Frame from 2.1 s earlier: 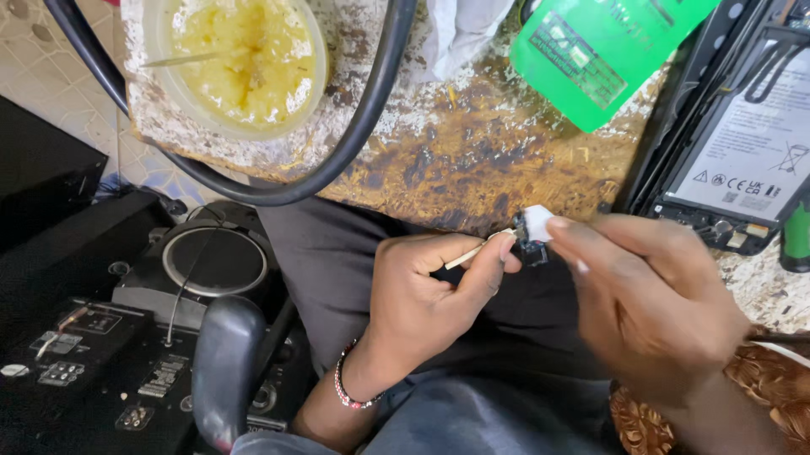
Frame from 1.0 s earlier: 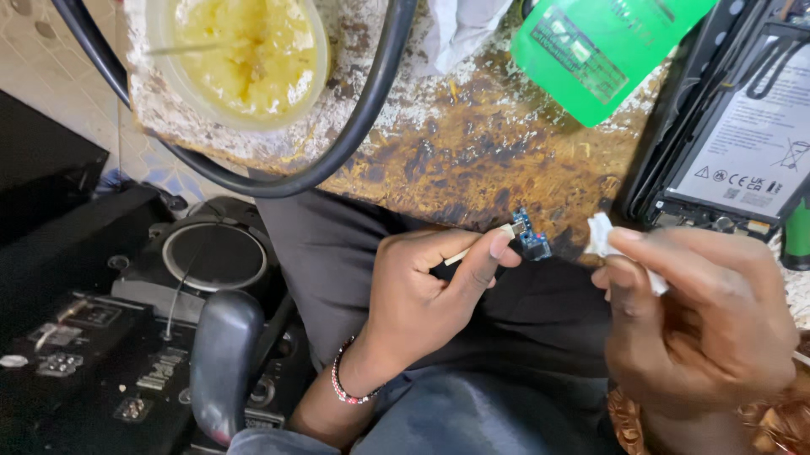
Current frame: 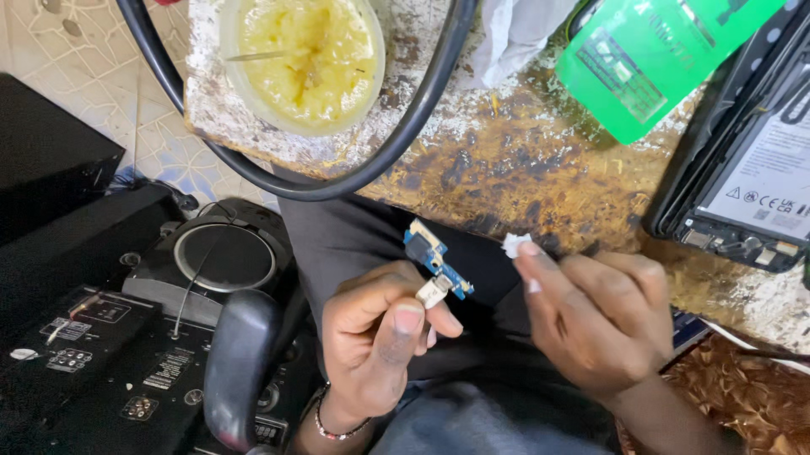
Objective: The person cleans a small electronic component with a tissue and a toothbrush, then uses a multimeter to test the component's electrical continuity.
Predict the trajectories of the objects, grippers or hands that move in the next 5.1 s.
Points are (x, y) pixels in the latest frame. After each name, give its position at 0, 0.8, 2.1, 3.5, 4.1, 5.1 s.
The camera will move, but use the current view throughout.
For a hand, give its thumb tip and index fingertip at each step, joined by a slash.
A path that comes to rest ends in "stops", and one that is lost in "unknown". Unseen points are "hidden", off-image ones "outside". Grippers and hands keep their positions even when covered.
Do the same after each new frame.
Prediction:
small blue circuit board: (438, 259) (553, 274) (552, 237) (543, 219) (547, 227) hidden
small white tissue piece: (516, 245) (614, 307) (566, 241) (543, 243) (618, 224) (545, 231)
short cut-off white USB plug: (432, 292) (513, 279) (515, 265) (513, 257) (518, 253) (517, 263)
left hand: (413, 317)/(456, 337) (518, 299)/(508, 299) (532, 266)/(517, 293) (519, 258)/(525, 289) (518, 257)/(528, 281) (532, 271)/(516, 284)
right hand: (537, 276)/(529, 260) (626, 328)/(642, 305) (573, 273)/(559, 254) (577, 265)/(557, 251) (629, 243)/(636, 237) (570, 264)/(559, 245)

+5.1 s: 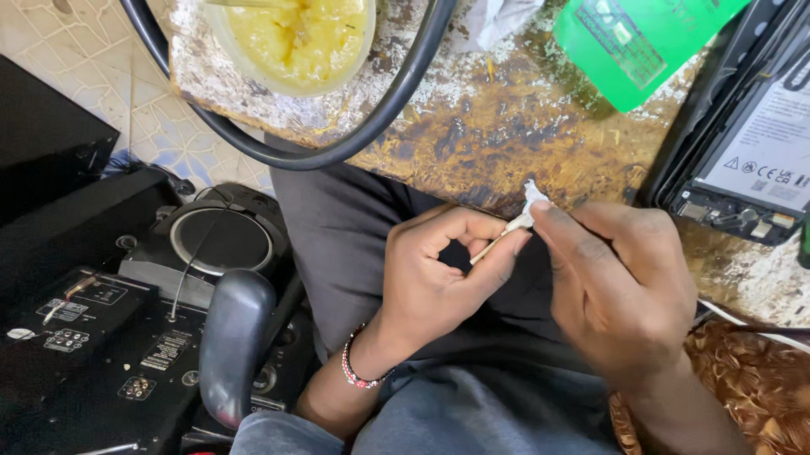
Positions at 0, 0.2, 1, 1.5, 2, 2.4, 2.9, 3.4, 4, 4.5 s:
small blue circuit board: hidden hidden (545, 318) (611, 291) (599, 326) (576, 410) outside outside outside (556, 343)
small white tissue piece: (533, 200) (539, 192) (620, 135) stops
short cut-off white USB plug: (505, 234) (506, 232) (521, 308) (485, 186) (452, 136) stops
left hand: (520, 242)/(505, 255) (519, 243)/(506, 255) (525, 363)/(527, 346) (477, 240)/(496, 209) (485, 240)/(450, 191) (545, 428)/(563, 395) outside/(559, 432) outside/(561, 435) outside/(562, 436) (518, 371)/(521, 339)
right hand: (558, 233)/(547, 214) (558, 229)/(550, 208) (556, 317)/(551, 326) (621, 317)/(599, 278) (597, 351)/(627, 326) (557, 432)/(602, 371) (568, 432)/(625, 420) (581, 435)/(634, 427) (582, 431)/(635, 430) (562, 373)/(617, 300)

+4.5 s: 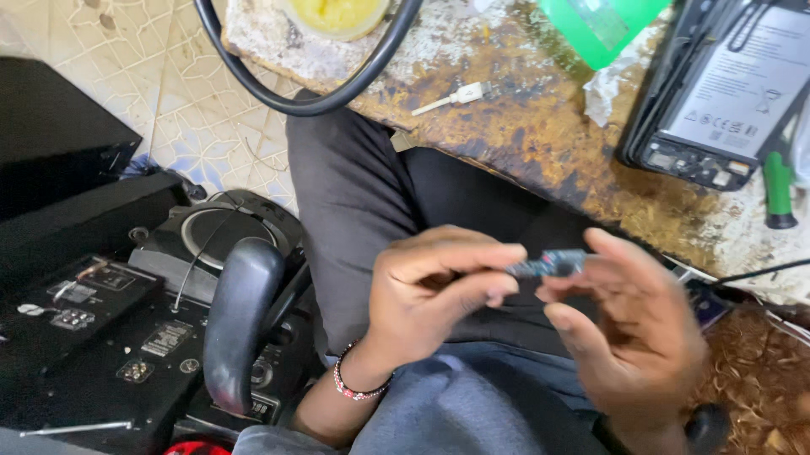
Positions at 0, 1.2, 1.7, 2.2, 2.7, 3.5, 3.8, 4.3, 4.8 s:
small blue circuit board: (548, 265) (514, 125) (514, 125) (530, 137) (573, 253) (580, 268) (574, 250) (556, 227) (560, 229)
long white charging cable: (740, 293) (496, 284) (556, 279) (598, 221) (642, 268) (658, 294) (658, 280) (554, 268) (555, 268)
left hand: (514, 290)/(517, 260) (493, 229)/(507, 246) (525, 297)/(516, 259) (506, 168)/(506, 148) (543, 267)/(552, 232) (545, 286)/(560, 258) (534, 281)/(542, 247) (522, 274)/(520, 244) (526, 274)/(521, 245)
right hand: (555, 312)/(605, 245) (535, 336)/(525, 336) (583, 272)/(554, 269) (584, 220)/(583, 199) (597, 267)/(587, 246) (594, 285)/(599, 256) (598, 289)/(631, 218) (581, 286)/(564, 280) (582, 286)/(564, 283)

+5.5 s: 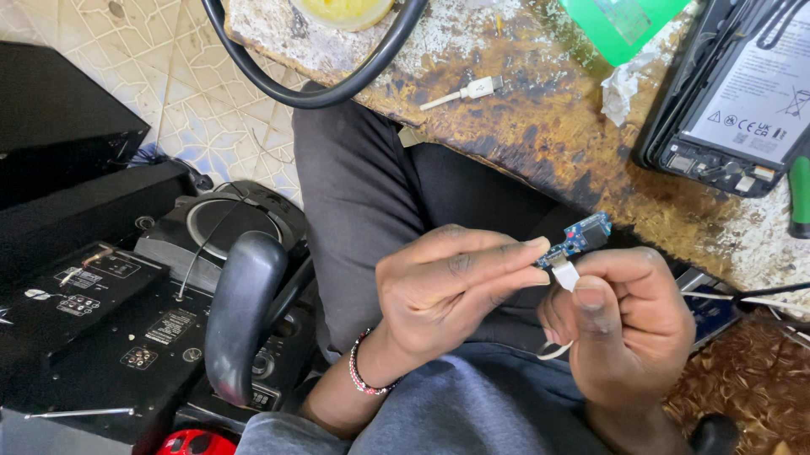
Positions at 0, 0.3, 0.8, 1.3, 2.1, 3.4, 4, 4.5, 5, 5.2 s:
small blue circuit board: (575, 241) (571, 242) (574, 253) (574, 260) (573, 272) (544, 214) (544, 131) (553, 140) stops
long white charging cable: (566, 277) (561, 277) (563, 283) (552, 290) (537, 299) (561, 277) (606, 268) (465, 215) (454, 199) (440, 198)
left hand: (536, 287)/(533, 249) (534, 288)/(533, 251) (536, 298)/(536, 262) (524, 289)/(532, 257) (522, 295)/(526, 262) (516, 252)/(519, 226) (501, 177)/(490, 168) (284, 232)/(320, 222) (126, 217)/(205, 277) (145, 194)/(238, 192)
right hand: (592, 297)/(576, 294) (586, 294)/(573, 297) (583, 304)/(573, 297) (573, 307)/(548, 289) (557, 316)/(523, 291) (543, 267)/(568, 266) (453, 309)/(459, 255) (473, 340)/(492, 348) (439, 362)/(447, 353) (399, 373)/(406, 356)

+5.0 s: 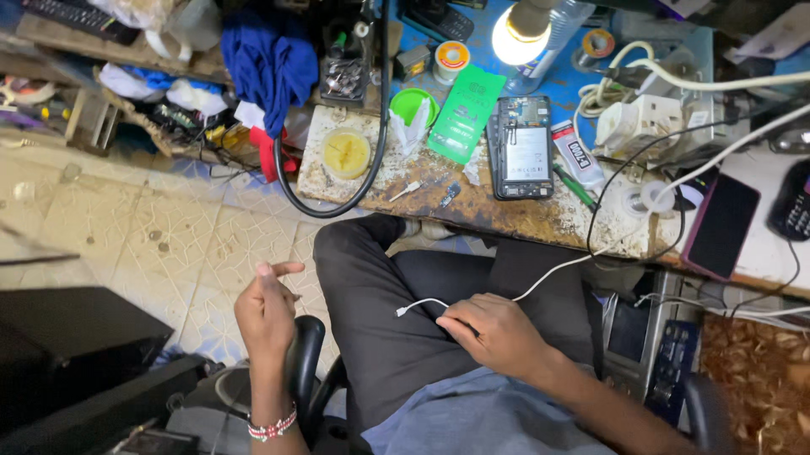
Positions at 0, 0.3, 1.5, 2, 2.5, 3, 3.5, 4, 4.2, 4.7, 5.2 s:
long white charging cable: (437, 302) (424, 300) hidden hidden (520, 245) stops
purple toothbrush: hidden hidden (15, 129) (2, 125) (134, 205) (183, 274) (417, 271) (423, 248) (411, 246) stops
clear plastic bottle: (552, 48) (552, 48) (552, 48) (552, 48) (552, 48) (552, 48) (590, 44) (514, 146) (479, 160) (457, 170) (454, 163)
left hand: (261, 273)/(292, 314) (260, 273)/(302, 274) (47, 118)/(31, 122) (26, 143)/(30, 140) (162, 235)/(167, 229) (248, 313)/(236, 299) (414, 308)/(432, 327) (407, 276)/(433, 273) (415, 278)/(422, 269) (407, 273)/(422, 261) (407, 273)/(418, 263)
right hand: (443, 331)/(447, 331) (416, 315)/(418, 312) unknown

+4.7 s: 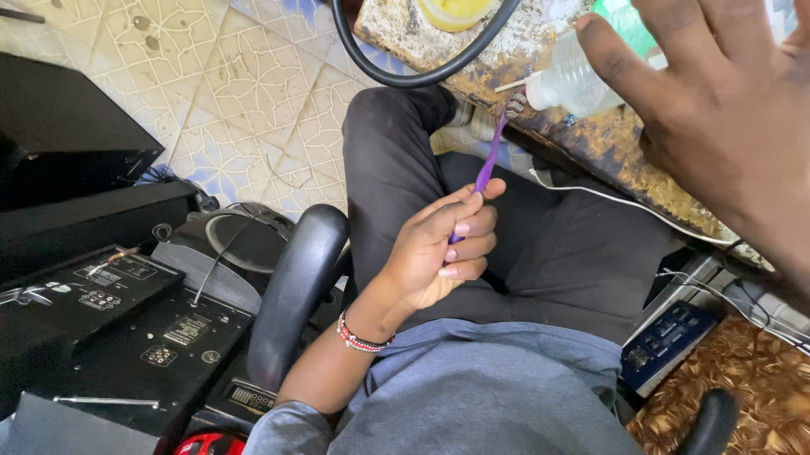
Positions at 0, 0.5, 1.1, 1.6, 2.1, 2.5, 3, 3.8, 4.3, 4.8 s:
small blue circuit board: (573, 119) (573, 119) (573, 119) (573, 119) (573, 119) (573, 119) (573, 119) (573, 119) (578, 129) (582, 149)
purple toothbrush: (487, 168) (486, 168) (486, 168) (486, 170) (489, 169) (467, 170) (516, 189) (667, 101) (647, 146) (664, 134)
clear plastic bottle: (601, 66) (602, 53) (600, 55) (601, 56) (618, 25) outside outside stops
left hand: (477, 205)/(502, 195) (476, 205)/(495, 195) (474, 203)/(496, 192) (474, 204)/(496, 193) (476, 205)/(498, 194) (455, 204)/(478, 217) (513, 220)/(526, 257) (575, 132)/(575, 181) (562, 145)/(562, 174) (572, 161)/(570, 180)
right hand: (680, 72)/(596, 29) (672, 92)/(606, 17) (689, 40)/(606, 8) (710, 37)/(620, 13) unknown

